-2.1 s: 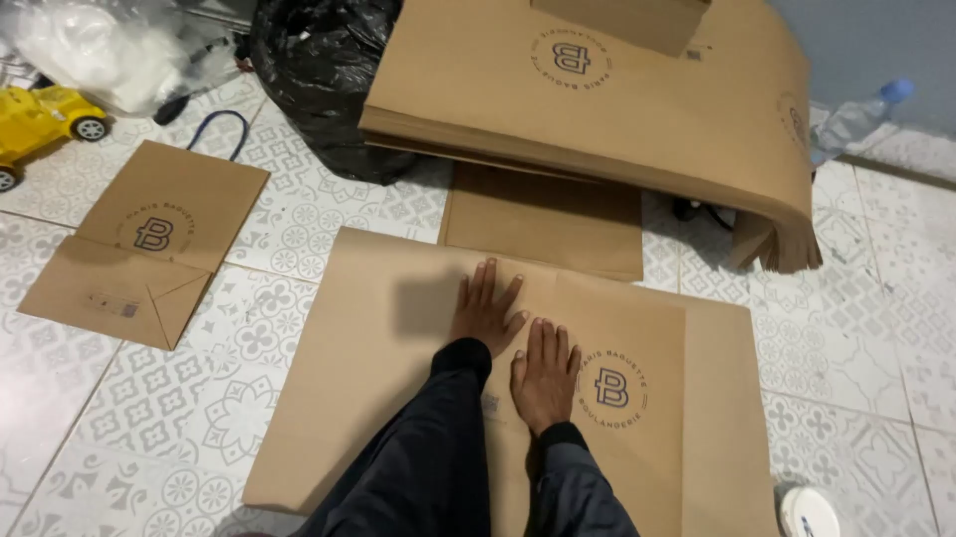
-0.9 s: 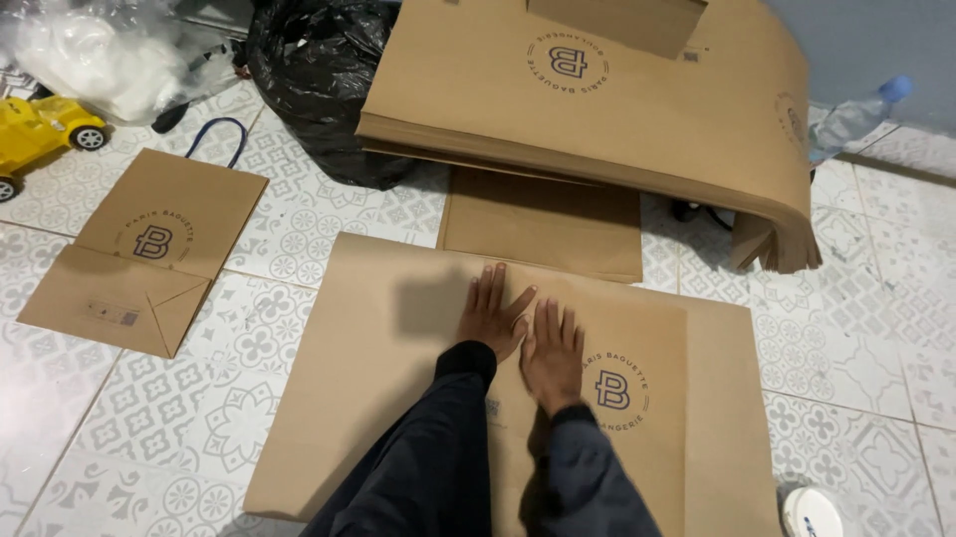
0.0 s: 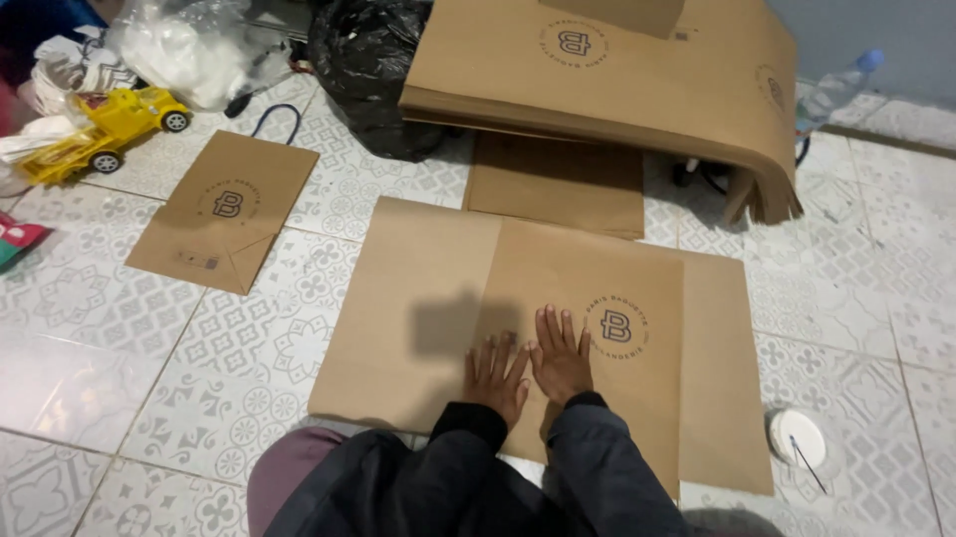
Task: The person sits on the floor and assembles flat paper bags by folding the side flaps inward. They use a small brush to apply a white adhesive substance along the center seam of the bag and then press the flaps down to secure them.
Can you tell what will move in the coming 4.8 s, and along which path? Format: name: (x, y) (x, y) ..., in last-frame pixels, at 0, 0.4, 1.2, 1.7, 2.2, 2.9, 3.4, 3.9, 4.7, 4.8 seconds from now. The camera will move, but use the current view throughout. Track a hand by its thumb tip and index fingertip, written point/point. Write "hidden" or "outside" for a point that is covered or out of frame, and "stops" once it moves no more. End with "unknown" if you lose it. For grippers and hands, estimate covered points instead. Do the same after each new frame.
left hand: (527, 383)/(527, 346) (536, 387)/(541, 353) (536, 403)/(543, 363) (535, 403)/(544, 365) (534, 399)/(545, 366) (534, 400)/(545, 367) (534, 399)/(544, 366) (535, 399)/(544, 367) (544, 424)/(545, 383) (545, 438)/(545, 392)
right hand: (534, 342)/(541, 311) (524, 455)/(533, 417) (535, 447)/(539, 416) (539, 449)/(539, 418) (538, 452)/(535, 422) (549, 454)/(533, 431) (549, 452)/(529, 432) (543, 455)/(529, 430) (559, 474)/(532, 457) (582, 461)/(561, 448)

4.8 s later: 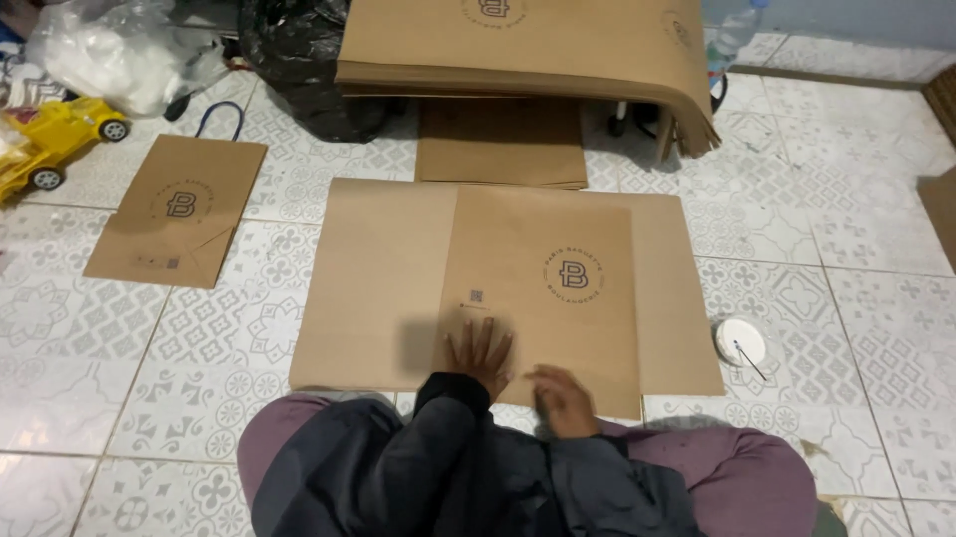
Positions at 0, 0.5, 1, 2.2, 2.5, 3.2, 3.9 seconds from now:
folded brown paper bag with logo: (541, 292) (543, 294) (539, 288) (496, 160) (490, 151) stops
left hand: (512, 374)/(508, 334) (526, 388)/(503, 328) (449, 348)/(434, 330) (402, 194)/(403, 199) (414, 151)/(397, 150) (425, 160)/(406, 151) (494, 367)/(490, 336)
right hand: (545, 385)/(526, 379) (633, 382)/(642, 381) (637, 379)/(641, 358) (577, 194)/(591, 183) (568, 183)/(582, 175) (572, 176)/(588, 162) (684, 365)/(687, 352)

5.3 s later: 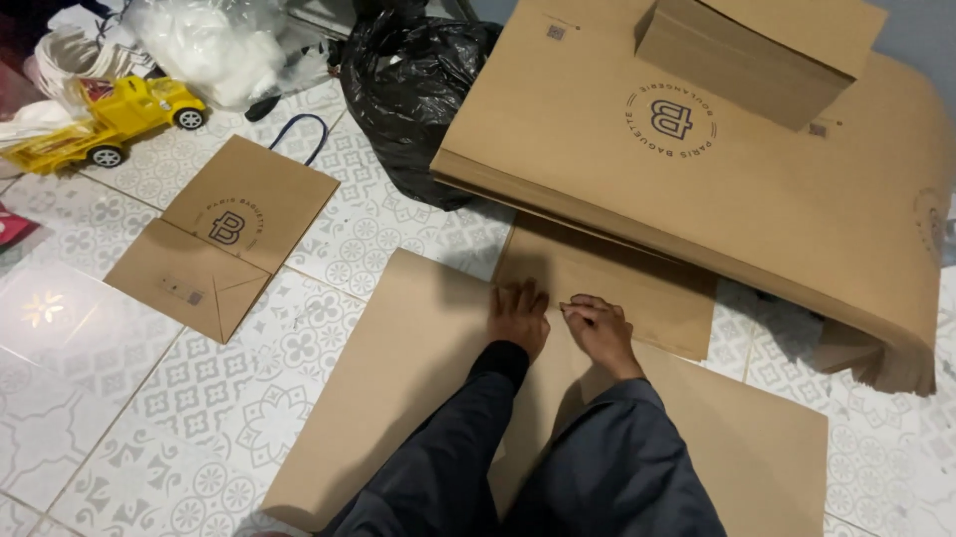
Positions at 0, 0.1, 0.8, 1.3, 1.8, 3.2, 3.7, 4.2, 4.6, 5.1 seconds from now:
large brown paper bag sheet: (550, 410) (550, 410) (550, 410) (550, 410) (555, 408) (519, 403) (533, 405) (545, 409) (547, 416) (549, 422)
left hand: (543, 316)/(543, 297) (543, 315)/(544, 296) (549, 386)/(549, 346) outside outside (471, 477)/(454, 424) (487, 483)/(472, 428) (531, 471)/(509, 414) stops
right hand: (565, 312)/(562, 309) (570, 320)/(560, 313) (651, 527)/(656, 497) outside outside (581, 511)/(618, 475) (595, 516)/(632, 479) (601, 504)/(631, 470) (629, 452)/(653, 423) (639, 394)/(666, 368)

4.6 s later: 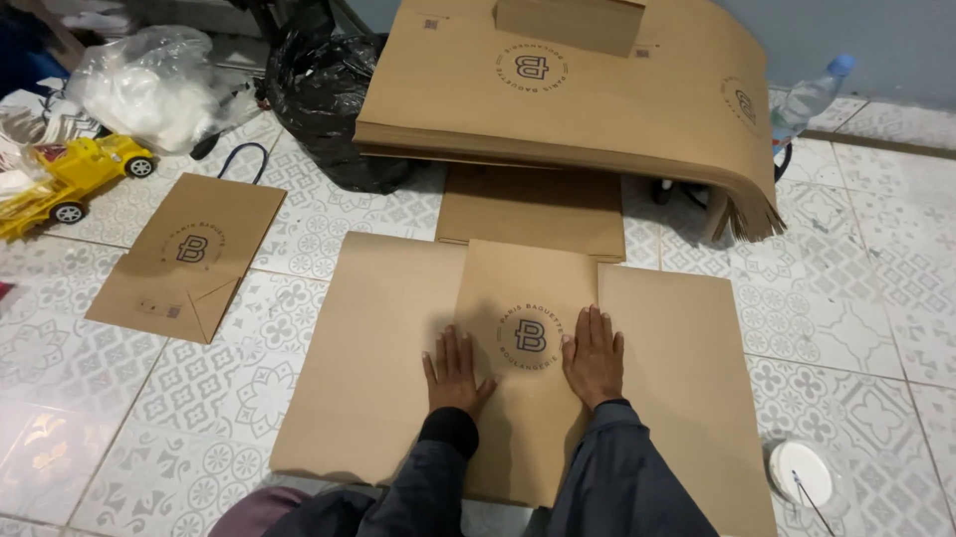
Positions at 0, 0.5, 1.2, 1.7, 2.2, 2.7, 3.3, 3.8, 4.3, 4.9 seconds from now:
large brown paper bag sheet: (520, 365) (521, 367) (528, 378) (545, 392) stops
left hand: (496, 376)/(467, 336) (501, 376)/(466, 339) (519, 385)/(486, 339) (552, 416)/(519, 365) (554, 425)/(523, 364) (552, 379)/(527, 323) stops
right hand: (567, 335)/(583, 312) (566, 291)/(584, 270) (597, 377)/(623, 347) (577, 319)/(579, 292) (550, 311)/(549, 290) (547, 313)/(550, 294) (611, 334)/(637, 318) (608, 336)/(645, 317) (613, 340)/(645, 324) (626, 379)/(648, 356)

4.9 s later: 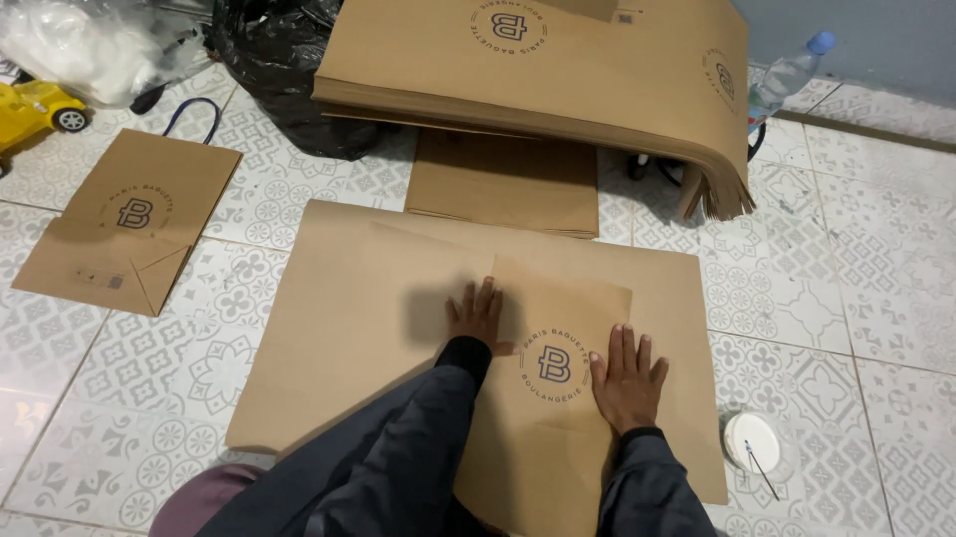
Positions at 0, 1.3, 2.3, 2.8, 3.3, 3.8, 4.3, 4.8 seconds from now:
large brown paper bag sheet: (515, 373) (503, 370) (500, 339) stops
left hand: (515, 351)/(498, 294) (505, 422)/(478, 367) (508, 390)/(478, 339) stops
right hand: (594, 354)/(616, 332) (588, 353)/(608, 324) (596, 363)/(607, 336) (593, 367)/(611, 344) (601, 404)/(611, 387) (614, 476)/(612, 456) (619, 514)/(613, 485) (605, 473)/(619, 490)

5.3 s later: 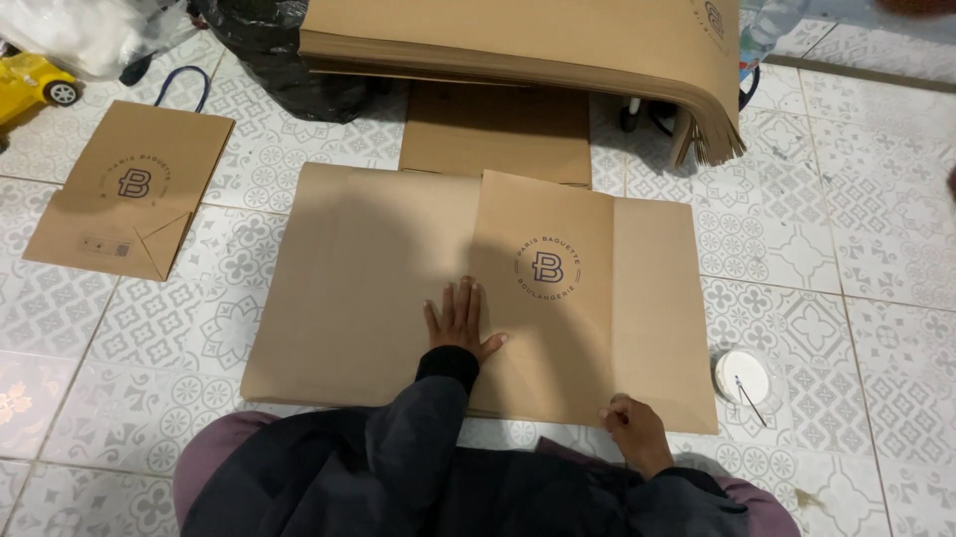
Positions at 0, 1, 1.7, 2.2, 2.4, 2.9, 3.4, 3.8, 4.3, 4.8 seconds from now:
left hand: (508, 338)/(476, 286) (495, 342)/(469, 298) (489, 391)/(463, 335) (490, 388)/(465, 335) (490, 389)/(463, 337) (499, 398)/(467, 348) (362, 331)/(328, 304) (358, 319)/(331, 306) (366, 310)/(377, 300) (363, 269)/(390, 262)
right hand: (605, 410)/(618, 425) (603, 410)/(615, 426) (603, 407)/(616, 420) (604, 407)/(609, 418) (603, 408)/(617, 423) (613, 404)/(626, 419) (474, 356)/(477, 323) (435, 345)/(443, 306) (442, 353)/(409, 323) (416, 356)/(410, 317)

